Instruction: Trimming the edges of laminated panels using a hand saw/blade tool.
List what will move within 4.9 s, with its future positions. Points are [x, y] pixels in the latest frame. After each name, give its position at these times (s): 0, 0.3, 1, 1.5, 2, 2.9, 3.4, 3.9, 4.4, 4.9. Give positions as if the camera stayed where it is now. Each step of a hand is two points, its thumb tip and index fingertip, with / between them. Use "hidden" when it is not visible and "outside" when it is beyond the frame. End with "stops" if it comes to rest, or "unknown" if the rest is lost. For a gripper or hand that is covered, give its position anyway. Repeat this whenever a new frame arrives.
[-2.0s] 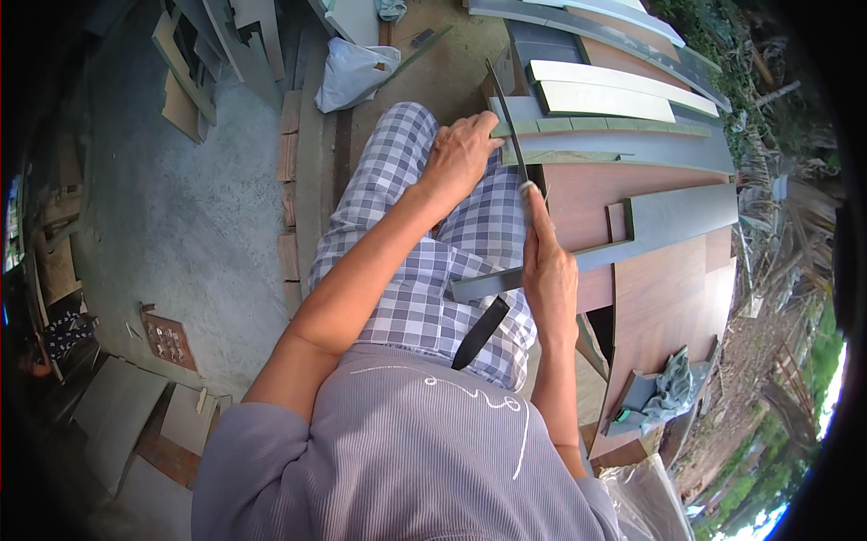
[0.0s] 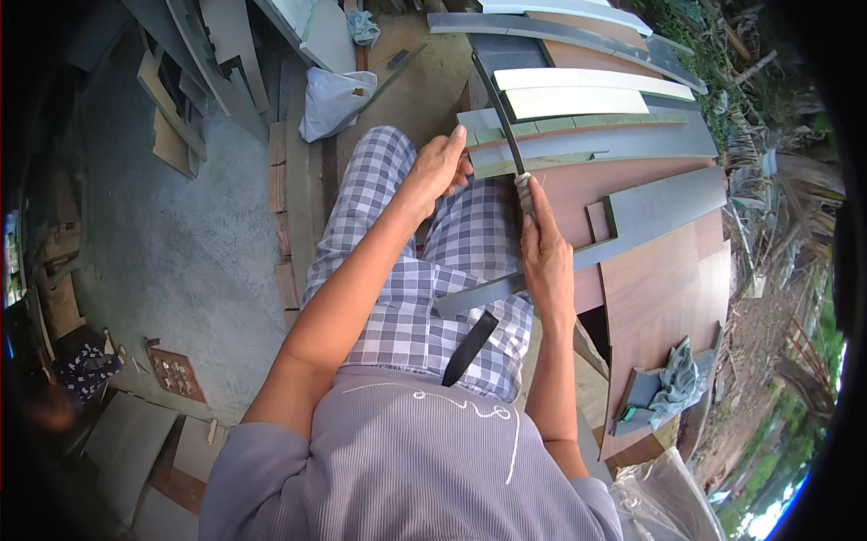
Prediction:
thin hand saw with wrapped handle: [515, 149] [519, 153] [490, 159] [486, 160] [474, 145] [482, 207] [480, 195] [471, 143] [479, 158] [492, 217]
left hand: [467, 130]/[464, 154] [459, 127]/[465, 146] [460, 130]/[465, 152] [459, 130]/[469, 153] [455, 126]/[462, 152] [450, 121]/[453, 142] [448, 117]/[451, 140] [462, 128]/[464, 150] [460, 127]/[461, 154] [456, 124]/[457, 152]
right hand: [531, 219]/[536, 180] [538, 215]/[541, 181] [506, 237]/[509, 194] [499, 238]/[503, 195] [489, 222]/[494, 177] [495, 281]/[502, 234] [492, 268]/[496, 223] [490, 218]/[494, 172] [493, 236]/[496, 188] [503, 291]/[511, 245]

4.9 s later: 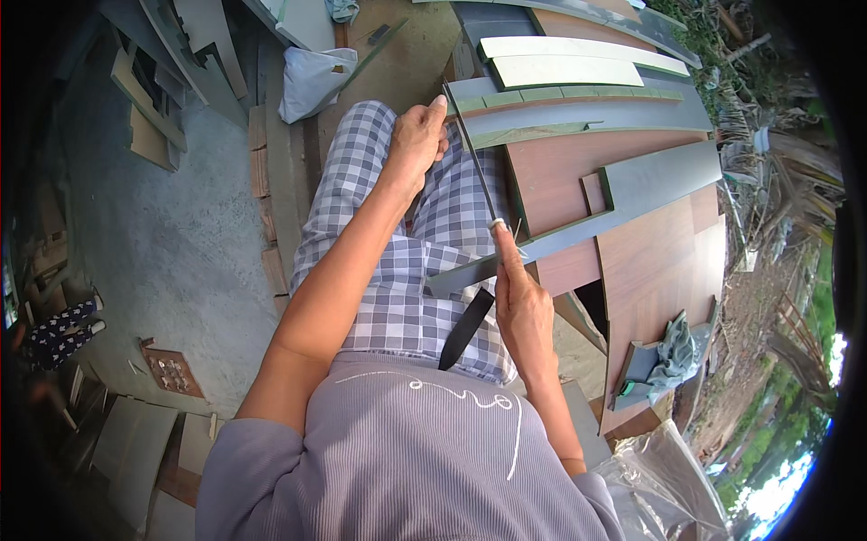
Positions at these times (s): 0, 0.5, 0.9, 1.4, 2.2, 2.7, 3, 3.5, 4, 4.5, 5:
thin hand saw with wrapped handle: [485, 189] [467, 119] [477, 150] [485, 187] [482, 185] [467, 138] [480, 161] [476, 172] [457, 94] [473, 157] [474, 163]
right hand: [498, 266]/[506, 218] [486, 198]/[487, 153] [494, 226]/[497, 177] [498, 262]/[503, 212] [494, 259]/[500, 211] [486, 215]/[488, 168] [494, 239]/[499, 188] [491, 250]/[495, 201] [480, 166]/[479, 117] [491, 237]/[492, 185] [491, 242]/[492, 193]

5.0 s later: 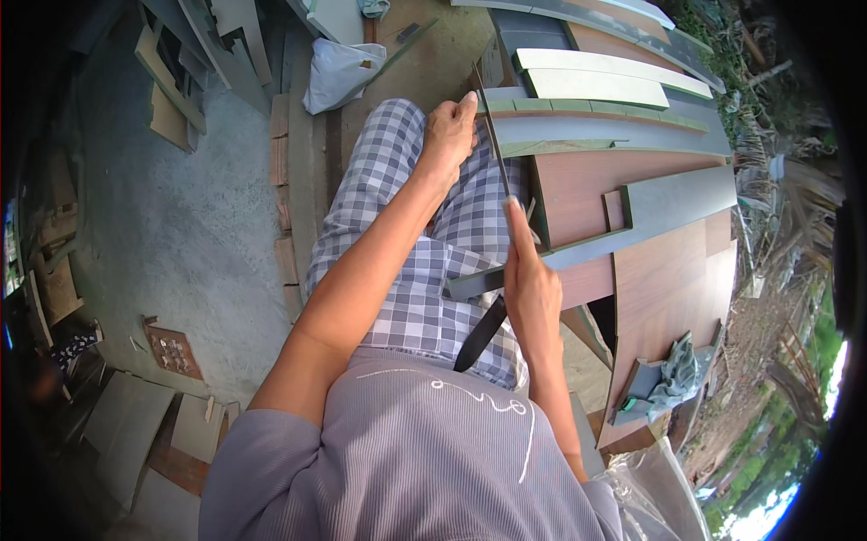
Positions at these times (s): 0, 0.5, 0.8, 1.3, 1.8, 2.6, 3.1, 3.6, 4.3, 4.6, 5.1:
thin hand saw with wrapped handle: [503, 170] [492, 109] [510, 195] [570, 201] [520, 155] [509, 152] [509, 157] [511, 158] [507, 151] stops
left hand: [475, 91]/[475, 117] [481, 92]/[480, 116] [475, 90]/[475, 115] [465, 91]/[459, 106] [483, 125]/[475, 114] [476, 115]/[471, 122] [483, 124]/[477, 130] [485, 135]/[477, 130] [486, 120]/[483, 140] [490, 127]/[486, 144] [493, 128]/[481, 129]
right hand: [513, 250]/[519, 202] [506, 186]/[511, 140] [525, 281]/[528, 234] [563, 298]/[584, 252] [526, 248]/[540, 200] [522, 239]/[533, 193] [519, 243]/[531, 198] [521, 244]/[534, 198] [523, 232]/[534, 187] [528, 233]/[536, 188] [532, 228]/[537, 180]

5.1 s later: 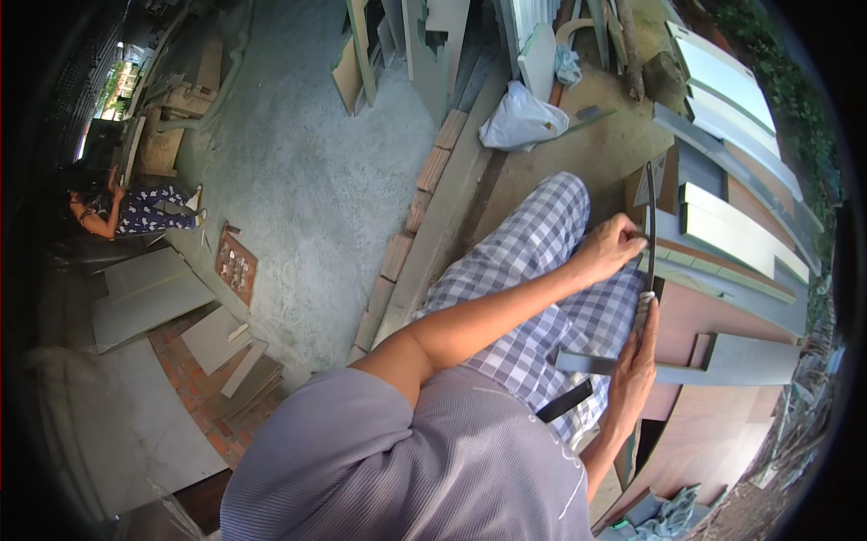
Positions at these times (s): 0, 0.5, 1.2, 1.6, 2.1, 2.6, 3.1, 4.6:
thin hand saw with wrapped handle: [652, 266] [646, 270] [646, 263] [644, 249] [651, 235] [654, 243] [680, 245] [650, 262]
right hand: [637, 336]/[659, 300] [631, 335]/[651, 298] [633, 330]/[652, 294] [631, 314]/[649, 282] [643, 301]/[659, 267] [644, 307]/[660, 274] [657, 321]/[685, 288] [632, 333]/[653, 299]

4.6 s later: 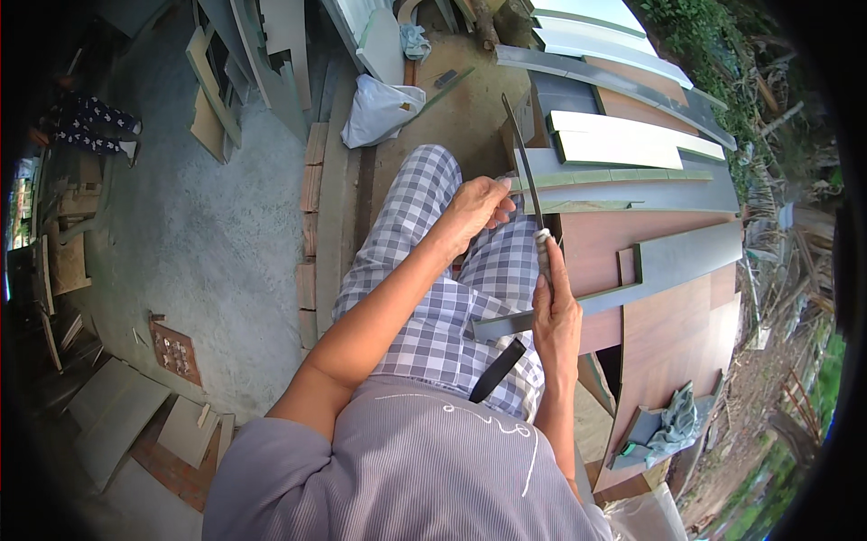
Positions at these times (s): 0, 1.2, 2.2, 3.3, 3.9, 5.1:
thin hand saw with wrapped handle: [535, 203] [526, 208] [539, 185] [527, 219] [526, 175] [538, 205]
left hand: [508, 179]/[509, 199] [513, 178]/[508, 197] [526, 203]/[519, 185] [508, 187]/[504, 178] [515, 193]/[508, 184] [511, 178]/[507, 182]
right hand: [542, 279]/[552, 238] [534, 272]/[544, 230] [548, 255]/[555, 221] [536, 281]/[545, 240] [537, 248]/[546, 210] [543, 275]/[558, 237]

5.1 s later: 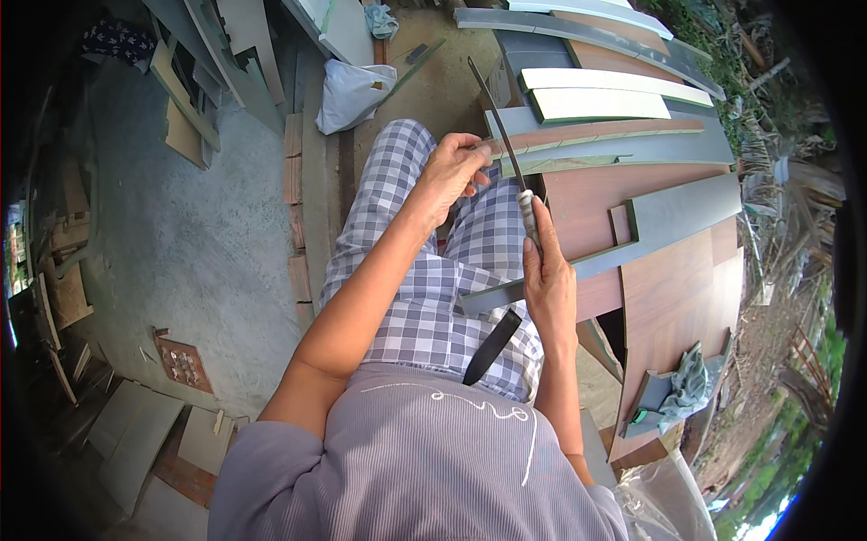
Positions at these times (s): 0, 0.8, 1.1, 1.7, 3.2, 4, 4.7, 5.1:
thin hand saw with wrapped handle: [516, 166] [511, 145] [503, 151] [512, 173] [513, 174] [530, 159] [523, 147] [546, 108]
left hand: [485, 142]/[483, 146] [493, 154]/[488, 150] [493, 159]/[486, 152] [491, 158]/[484, 147] [488, 154]/[481, 141] [491, 157]/[481, 148] [474, 114]/[485, 153] [470, 131]/[481, 162]
right hand: [530, 240]/[542, 198] [526, 218]/[535, 176] [519, 221]/[525, 179] [529, 243]/[532, 198] [531, 245]/[534, 201] [541, 245]/[556, 202] [540, 224]/[557, 180] [569, 167]/[574, 132]

